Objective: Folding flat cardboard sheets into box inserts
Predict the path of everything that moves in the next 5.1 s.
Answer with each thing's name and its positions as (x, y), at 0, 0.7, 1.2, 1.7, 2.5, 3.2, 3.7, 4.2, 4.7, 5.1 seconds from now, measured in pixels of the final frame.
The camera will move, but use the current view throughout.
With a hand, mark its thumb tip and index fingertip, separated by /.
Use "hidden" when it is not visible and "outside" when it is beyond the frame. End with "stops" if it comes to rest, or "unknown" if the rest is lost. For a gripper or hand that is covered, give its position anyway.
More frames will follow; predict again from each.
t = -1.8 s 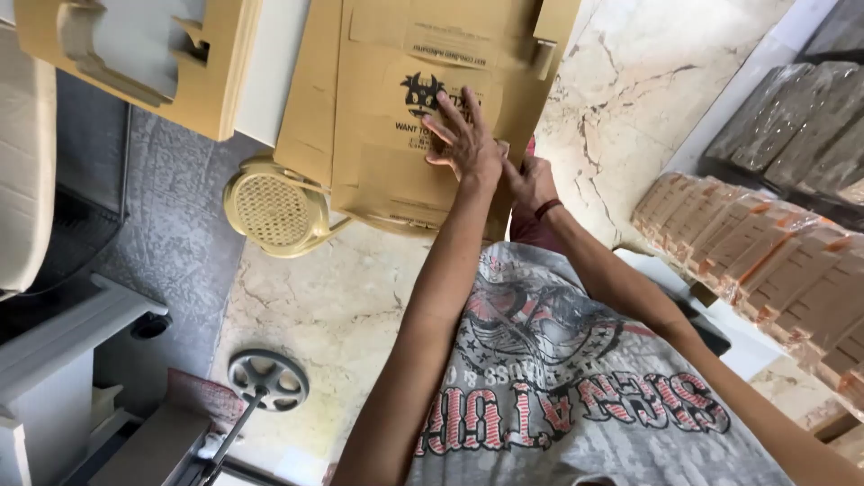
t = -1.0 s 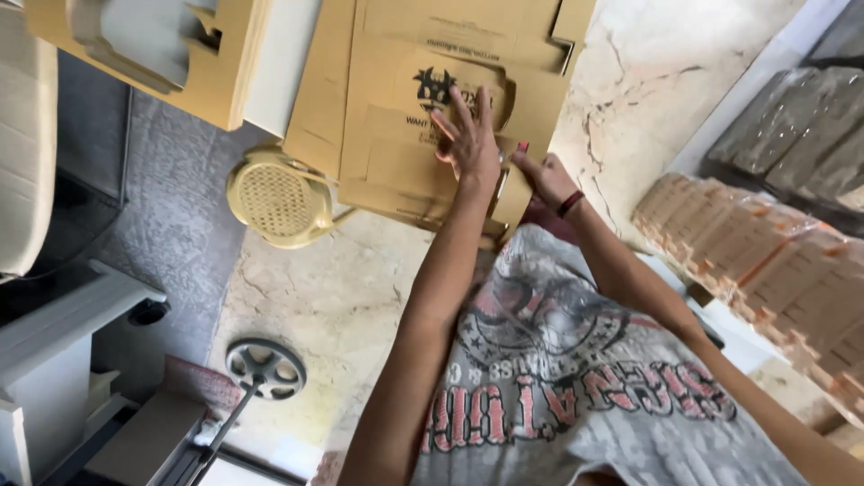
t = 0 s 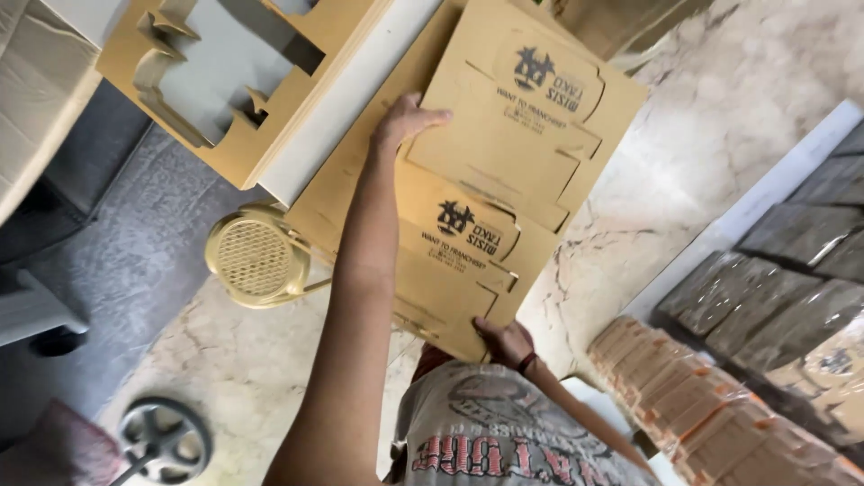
large die-cut cardboard sheet (outer frame): (493, 182) (553, 173) (467, 202) (463, 180) (467, 162) (469, 163) (470, 160) (471, 151) (461, 166) (467, 149)
left hand: (443, 118)/(426, 108) (452, 145)/(439, 121) (465, 295)/(478, 300) (423, 336)/(428, 329) (581, 109)/(530, 79) (574, 100)/(542, 69) (545, 167)/(540, 103) (517, 153)/(542, 98) (503, 169)/(530, 129) (496, 176)/(530, 132)
right hand: (472, 320)/(480, 316) (666, 308)/(660, 289) (562, 60)/(575, 40) (631, 74)/(660, 55) (627, 100)/(650, 108) (650, 84)/(667, 71) (572, 159)/(563, 162) (563, 149)/(588, 160) (529, 174)/(542, 187) (538, 166)/(541, 165)

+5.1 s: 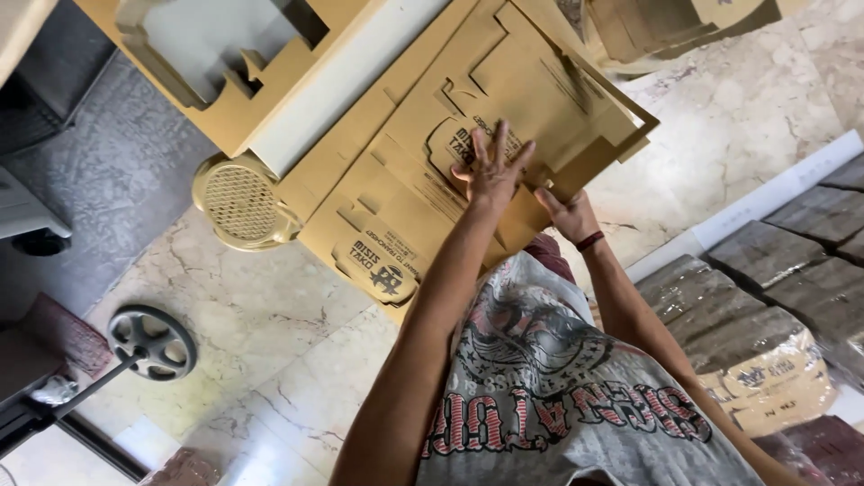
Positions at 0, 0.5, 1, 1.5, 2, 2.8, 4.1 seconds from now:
large die-cut cardboard sheet (outer frame): (466, 155) (446, 167) (455, 160) (448, 159) (441, 174) (437, 183) (455, 174)
bundle of printed cardboard box blanks: hidden hidden hidden hidden (527, 120) (691, 64) outside
left hand: (489, 185)/(531, 148) (491, 176)/(530, 143) (501, 170)/(527, 141) (574, 202)/(561, 134) (616, 186)/(609, 171) (624, 186)/(604, 183) outside
right hand: (530, 190)/(534, 187) (519, 184)/(533, 201) (543, 194)/(545, 201) (639, 131)/(641, 130) (630, 137)/(633, 138) (773, 92)/(791, 107) outside

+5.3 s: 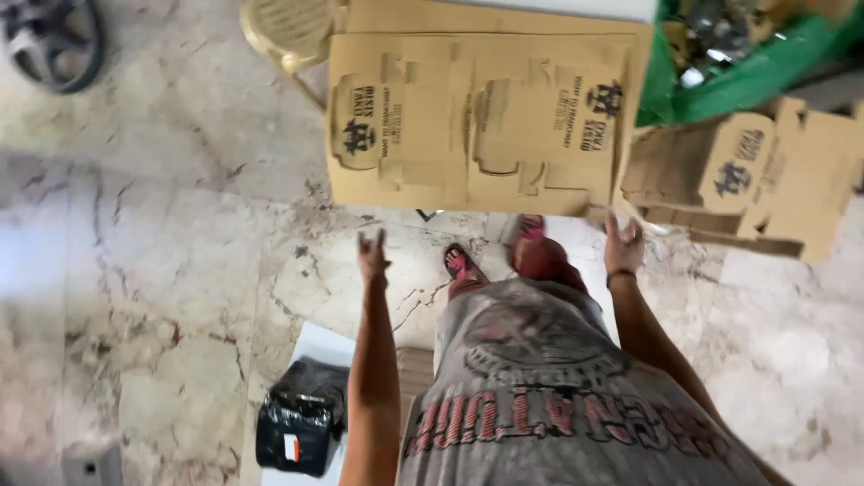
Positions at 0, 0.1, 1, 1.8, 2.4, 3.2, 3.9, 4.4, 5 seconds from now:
large die-cut cardboard sheet (outer frame): (479, 121) (479, 121) (465, 117) (475, 93) (472, 105) (469, 101) (469, 111) (461, 123) (480, 126)
left hand: (382, 224)/(359, 230) (359, 207)/(332, 215) (460, 105)/(461, 108) (454, 49)/(463, 26) (446, 48)/(463, 26) (435, 43)/(456, 11) (389, 51)/(387, 18) (448, 168)/(450, 109) (423, 136)/(453, 97)
right hand: (610, 214)/(633, 219) (614, 186)/(643, 183) (615, 114)/(624, 111) (624, 71)/(632, 64) (482, 67)/(479, 72) (477, 65)/(481, 75) (462, 196)/(465, 223) (468, 181)/(459, 191) (462, 150)/(465, 182)

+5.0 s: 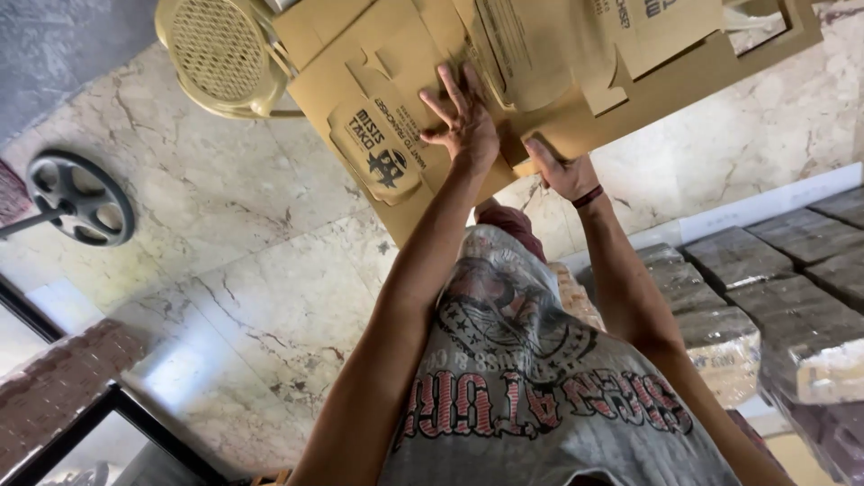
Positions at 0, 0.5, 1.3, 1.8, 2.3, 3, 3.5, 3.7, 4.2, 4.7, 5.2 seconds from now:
large die-cut cardboard sheet (outer frame): (520, 81) (498, 78) (488, 87) (489, 90) (485, 90) (476, 89) (466, 89) (471, 88) (477, 87) (474, 88) (500, 64)
left hand: (458, 127)/(466, 62) (517, 143)/(465, 73) (483, 160)/(466, 79) (488, 166)/(470, 85) (470, 157)/(462, 87) (440, 179)/(468, 116) (419, 157)/(466, 118) (429, 152)/(463, 108) (426, 135)/(477, 86) (446, 140)/(478, 83) (378, 178)/(332, 149)
right hand: (526, 141)/(547, 171) (496, 163)/(523, 191) (481, 168)/(492, 197) (475, 175)/(479, 170) (487, 157)/(484, 162) (442, 198)/(442, 208) (434, 189)/(440, 198) (458, 181)/(457, 188) (463, 169)/(450, 173) (468, 174)/(469, 195) (546, 149)/(547, 161)

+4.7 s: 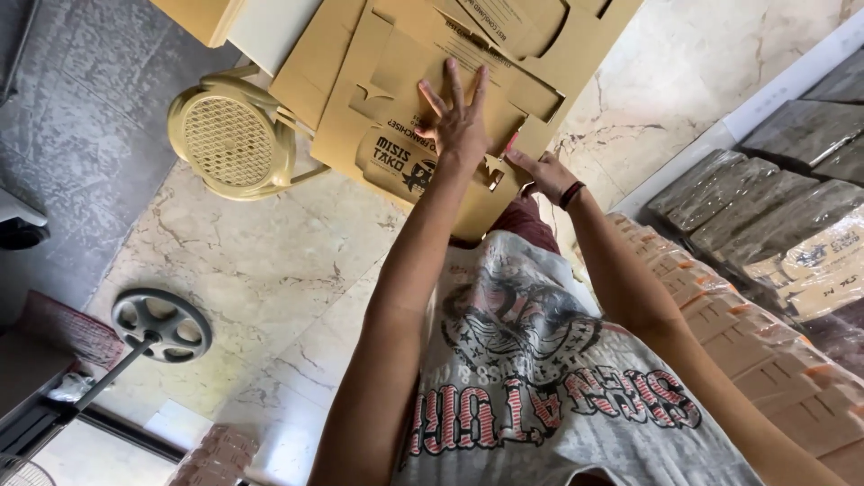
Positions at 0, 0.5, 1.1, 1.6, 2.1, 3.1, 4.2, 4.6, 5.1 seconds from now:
large die-cut cardboard sheet (outer frame): (479, 68) (492, 37) (477, 17) (487, 16) outside outside outside outside outside
bundle of printed cardboard box blanks: hidden hidden (424, 131) (435, 118) (453, 100) stops
left hand: (469, 131)/(480, 63) (422, 190)/(368, 183) (436, 194)/(410, 212) (432, 197)/(424, 209) (371, 189)/(351, 178) (202, 44)/(149, 5) outside outside outside
right hand: (506, 151)/(514, 171) (572, 96)/(575, 109) outside outside outside outside outside outside outside

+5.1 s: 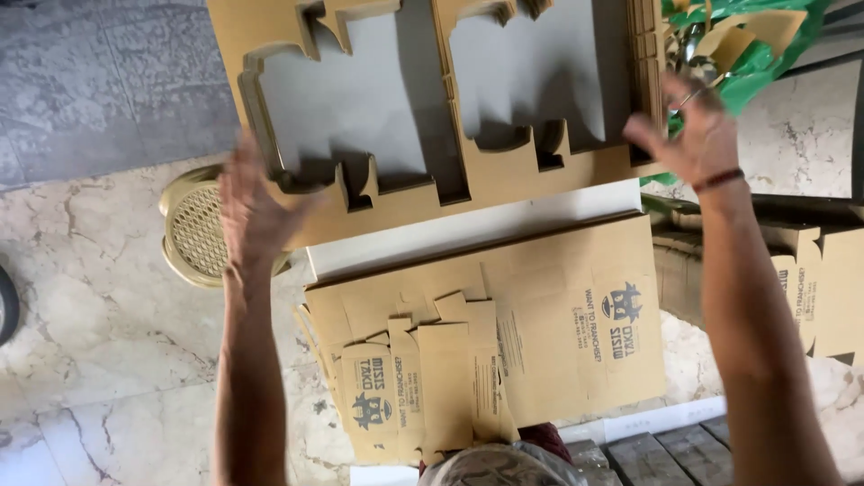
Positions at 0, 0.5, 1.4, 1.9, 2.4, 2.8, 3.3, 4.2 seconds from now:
large die-cut cardboard sheet (outer frame): (445, 94) (447, 102) (474, 183) stops
bundle of printed cardboard box blanks: (425, 378) (425, 378) (422, 368) (415, 374) (436, 368) (439, 411) (421, 363) (839, 312)
left hand: (325, 195)/(241, 134) (343, 267)/(331, 183) (396, 460)/(351, 439) (395, 437)/(366, 401) (440, 337)/(436, 303) (410, 392)/(413, 362) (370, 406)/(335, 376) (857, 251)/(863, 237)
right hand: (630, 126)/(662, 80) (616, 190)/(615, 134) (480, 410)/(482, 373) (474, 424)/(481, 391) (467, 448)/(470, 439) (476, 481)/(486, 464) (515, 431)/(520, 416) (834, 380)/(823, 374)

